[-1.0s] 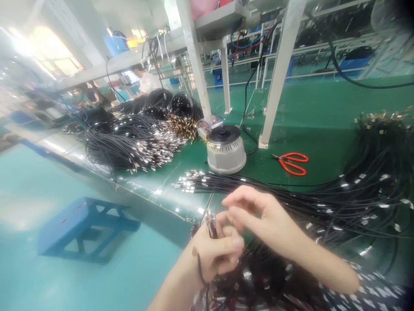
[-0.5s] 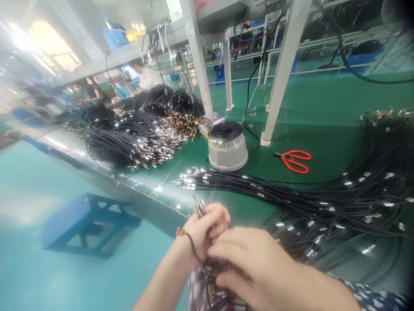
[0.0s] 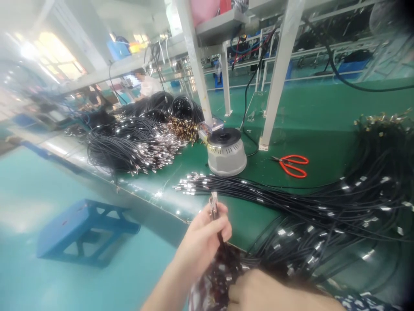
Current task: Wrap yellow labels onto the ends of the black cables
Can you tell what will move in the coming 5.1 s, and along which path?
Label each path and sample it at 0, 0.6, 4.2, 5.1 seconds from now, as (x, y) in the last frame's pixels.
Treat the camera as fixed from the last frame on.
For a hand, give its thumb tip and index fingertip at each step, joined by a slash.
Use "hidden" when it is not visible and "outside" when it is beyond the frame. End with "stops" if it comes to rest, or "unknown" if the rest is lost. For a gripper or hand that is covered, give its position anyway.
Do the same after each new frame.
bunch of black cables with metal ends: (217, 226) (226, 224) hidden (226, 244)
small yellow label: hidden hidden (241, 206) (243, 227)
left hand: (228, 216)/(227, 212) (235, 215)/(241, 218) unknown

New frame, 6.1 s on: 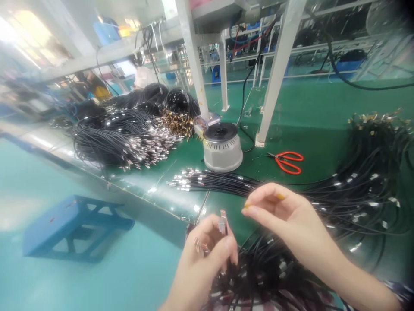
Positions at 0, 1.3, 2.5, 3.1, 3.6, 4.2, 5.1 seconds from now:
bunch of black cables with metal ends: (223, 238) (229, 237) (227, 236) (226, 236) (226, 232) (221, 230) (219, 237)
small yellow label: (246, 206) (235, 226) (232, 223) (232, 222) (232, 221) (225, 218) hidden
small yellow label: (280, 196) (266, 201) (260, 202) (261, 199) (262, 200) (258, 199) (246, 198)
left hand: (234, 233)/(231, 241) (236, 233)/(231, 241) (237, 230)/(231, 240) (225, 217)/(222, 226) (234, 226)/(227, 231) (231, 224)/(224, 239) (234, 235)/(227, 247)
right hand: (244, 210)/(252, 206) (237, 227)/(250, 215) (234, 222)/(249, 217) (234, 222)/(250, 215) (233, 221)/(251, 216) (229, 215)/(244, 206) (223, 228)/(238, 210)

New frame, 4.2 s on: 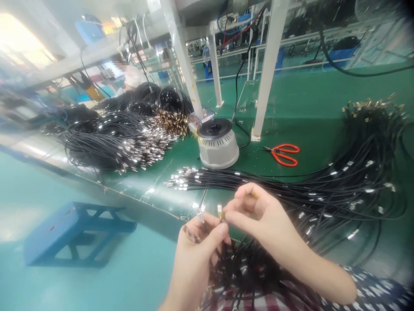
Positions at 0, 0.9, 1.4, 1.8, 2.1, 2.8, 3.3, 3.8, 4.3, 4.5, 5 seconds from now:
bunch of black cables with metal ends: (218, 228) (216, 235) (214, 240) (222, 231) (219, 224) (222, 228) (224, 228) (228, 230) stops
small yellow label: (254, 194) (242, 194) (250, 189) (247, 199) (245, 208) (241, 227) (238, 215) (232, 217) (232, 218) (230, 218) (228, 219)
left hand: (228, 221)/(222, 236) (231, 232)/(225, 244) (239, 239)/(237, 249) (232, 227)/(228, 234) (229, 222)/(227, 220) (235, 224)/(232, 233) (234, 223)/(220, 209) (236, 229)/(225, 214) (235, 229)/(225, 214) (235, 229)/(225, 215) (232, 223)/(224, 215)
right hand: (225, 213)/(240, 202) (219, 226)/(234, 207) (228, 208)/(235, 200) (230, 202)/(233, 202) (254, 186)/(228, 228) (244, 192)/(225, 203) (237, 218)/(248, 205) (233, 220)/(243, 208) (233, 221)/(245, 212) (233, 221)/(244, 211) (230, 220)/(243, 211)

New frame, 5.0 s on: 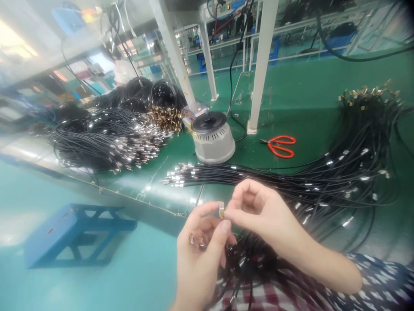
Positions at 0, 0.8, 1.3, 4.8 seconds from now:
left hand: (227, 217)/(219, 210) (225, 219)/(222, 232) (229, 226)/(220, 231) unknown
right hand: (225, 214)/(238, 205) (223, 213)/(236, 198) (224, 214)/(245, 204) (184, 125)/(181, 128)

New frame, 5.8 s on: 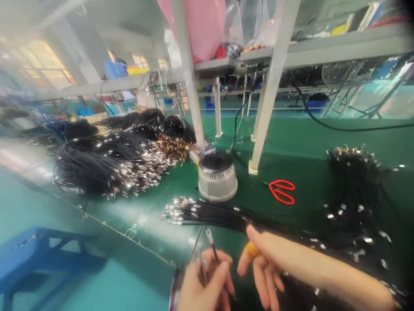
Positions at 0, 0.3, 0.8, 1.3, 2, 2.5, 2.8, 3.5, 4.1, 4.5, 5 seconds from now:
bunch of black cables with metal ends: hidden (228, 265) (215, 266) (216, 261) (230, 269) (230, 271) (230, 272) (228, 275) (222, 272) stops
small yellow label: (249, 251) (253, 248) (258, 244) (248, 255) (234, 255) (234, 256) (233, 257) (228, 260) (222, 257) stops
small yellow label: (254, 247) (260, 244) (269, 240) (279, 236) (264, 223) (262, 223) (261, 224) (257, 228) (258, 229) (259, 228) (256, 233)
right hand: (244, 224)/(242, 280) (235, 256)/outside (245, 250)/(234, 243) (247, 255)/(256, 243) (236, 256)/(250, 244) (235, 256)/(249, 244) (234, 256)/(247, 245) (234, 260)/(245, 248) (234, 244)/(237, 232) (228, 252)/(241, 236) (228, 254)/(240, 249)

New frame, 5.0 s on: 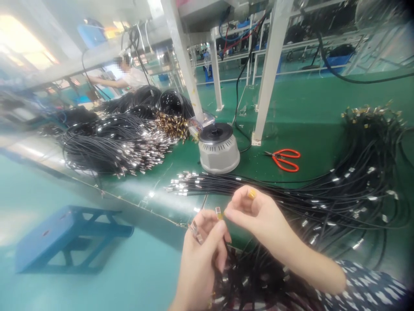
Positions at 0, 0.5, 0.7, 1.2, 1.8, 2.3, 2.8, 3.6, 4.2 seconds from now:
bunch of black cables with metal ends: (219, 227) (219, 227) (219, 227) (220, 229) (221, 229) (222, 230) (223, 231) (224, 233) (223, 236)
small yellow label: (221, 216) (221, 218) (222, 219) (223, 218) (225, 219) (226, 219) (226, 219) (227, 221) (226, 222)
small yellow label: (252, 194) (253, 197) (254, 194) (250, 198) (248, 203) (253, 202) (257, 201) (256, 206) (262, 205)
left hand: (222, 217)/(220, 222) (217, 210)/(218, 217) (217, 211)/(218, 221) (217, 212)/(218, 221) (219, 212)/(221, 222) (221, 213)/(221, 223) (223, 213)/(224, 229) (223, 216)/(223, 224) (230, 225)/(224, 233)
right hand: (225, 213)/(237, 209) (226, 215)/(238, 213) (228, 214)/(243, 211) (226, 217)/(245, 215) (228, 218)/(244, 217) (230, 218)/(249, 219) (229, 216)/(251, 220) (231, 219)/(252, 224) (230, 219)/(255, 222)

